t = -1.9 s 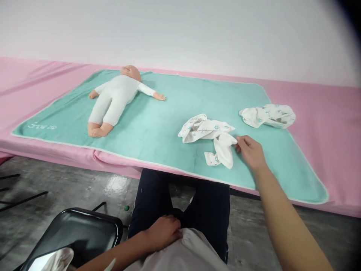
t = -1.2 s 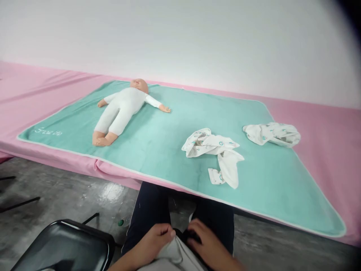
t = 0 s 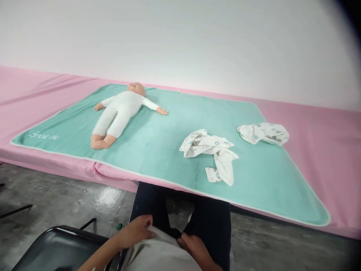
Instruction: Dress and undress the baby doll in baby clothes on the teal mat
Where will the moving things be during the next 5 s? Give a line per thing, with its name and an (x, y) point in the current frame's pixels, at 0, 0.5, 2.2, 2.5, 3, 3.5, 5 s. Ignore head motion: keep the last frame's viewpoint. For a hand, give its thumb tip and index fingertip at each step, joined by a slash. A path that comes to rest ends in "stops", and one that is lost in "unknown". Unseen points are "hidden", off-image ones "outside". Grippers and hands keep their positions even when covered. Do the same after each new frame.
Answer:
white patterned baby shirt: (211, 148) (211, 148) (211, 148) (211, 148) (211, 148) (211, 148) (209, 128)
left hand: (151, 240)/(150, 236) (140, 226)/(146, 220) unknown
right hand: (183, 241)/(184, 248) (192, 210)/(192, 214) (191, 230)/(185, 226) (193, 244)/(195, 247) (193, 245)/(191, 246) (243, 227)/(229, 219) (278, 118)/(288, 120)

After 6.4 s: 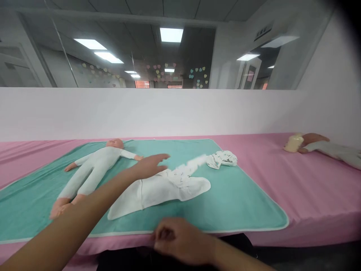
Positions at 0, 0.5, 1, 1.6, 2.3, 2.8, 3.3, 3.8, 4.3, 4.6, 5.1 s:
white patterned baby shirt: (164, 187) (165, 188) (167, 173) (163, 173) (158, 184) (159, 199) (167, 175) (163, 173) (170, 174) stops
left hand: (167, 167)/(170, 157) (156, 180)/(156, 172) (166, 155)/(165, 155) (146, 159)/(132, 165) unknown
right hand: (157, 249)/(154, 242) (174, 177)/(174, 174) (164, 164)/(164, 155) (196, 166)/(191, 161) (204, 179)/(201, 182) (199, 178)/(198, 186) (192, 159)/(189, 156) (186, 164)/(187, 165) (191, 158)/(187, 157) (171, 174)/(169, 170) (179, 168)/(179, 165)

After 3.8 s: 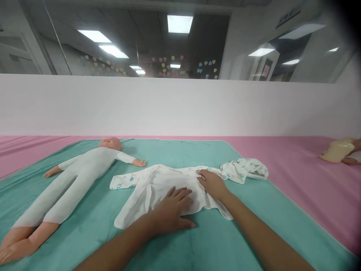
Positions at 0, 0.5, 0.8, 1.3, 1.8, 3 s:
white patterned baby shirt: (169, 188) (179, 191) (177, 192) (177, 191) (181, 187) (181, 193)
left hand: (195, 227)/(196, 200) (192, 222)/(186, 227) (174, 185)/(176, 184) (161, 182)/(167, 175) (170, 210)/(176, 194) (172, 172)/(171, 168)
right hand: (201, 176)/(201, 178) (209, 170)/(203, 168) (181, 192)/(177, 183) (191, 181)/(190, 175) (173, 222)/(167, 199) (193, 182)/(192, 168)

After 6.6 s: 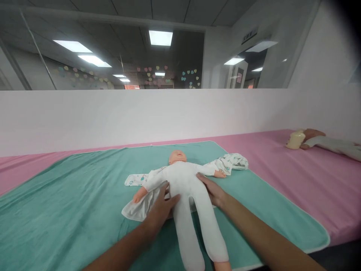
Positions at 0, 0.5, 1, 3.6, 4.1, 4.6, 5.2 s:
baby doll with white cloth body: (185, 183) (183, 180) (188, 179) (175, 178) (176, 175) (172, 178) (167, 178)
white patterned baby shirt: (148, 202) (154, 203) (151, 200) (160, 194) (195, 194) (193, 193) (198, 189)
left hand: (175, 192)/(169, 183) (150, 179)/(150, 179) (138, 172)/(136, 176) (171, 172)/(162, 175) (184, 163)/(183, 162) (200, 165)/(200, 164) (191, 166)/(192, 167)

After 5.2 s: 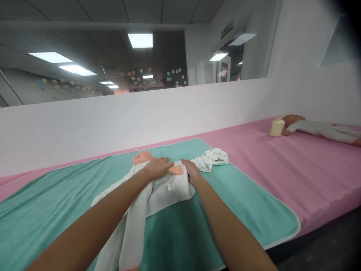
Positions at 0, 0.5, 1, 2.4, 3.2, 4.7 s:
baby doll with white cloth body: (142, 184) (144, 182) (144, 186) (148, 177) (152, 177) (105, 219)
white patterned baby shirt: (170, 193) (172, 189) (164, 189) (148, 172) (150, 173) (102, 215)
white patterned baby pants: (213, 159) (213, 159) (213, 159) (213, 159) (210, 161) outside
left hand: (166, 169)/(168, 169) (169, 171)/(170, 168) (162, 163)/(163, 165) (138, 177)/(136, 173) (137, 184)/(136, 178) outside

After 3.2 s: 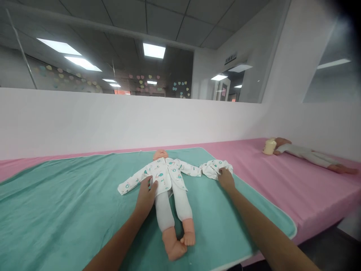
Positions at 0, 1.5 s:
baby doll with white cloth body: (167, 177) (177, 195)
white patterned baby shirt: (165, 172) (175, 192)
white patterned baby pants: (216, 169) outside
left hand: (155, 181)/(152, 176) (116, 265)/outside
right hand: (219, 175)/(218, 171) (245, 214)/(228, 203)

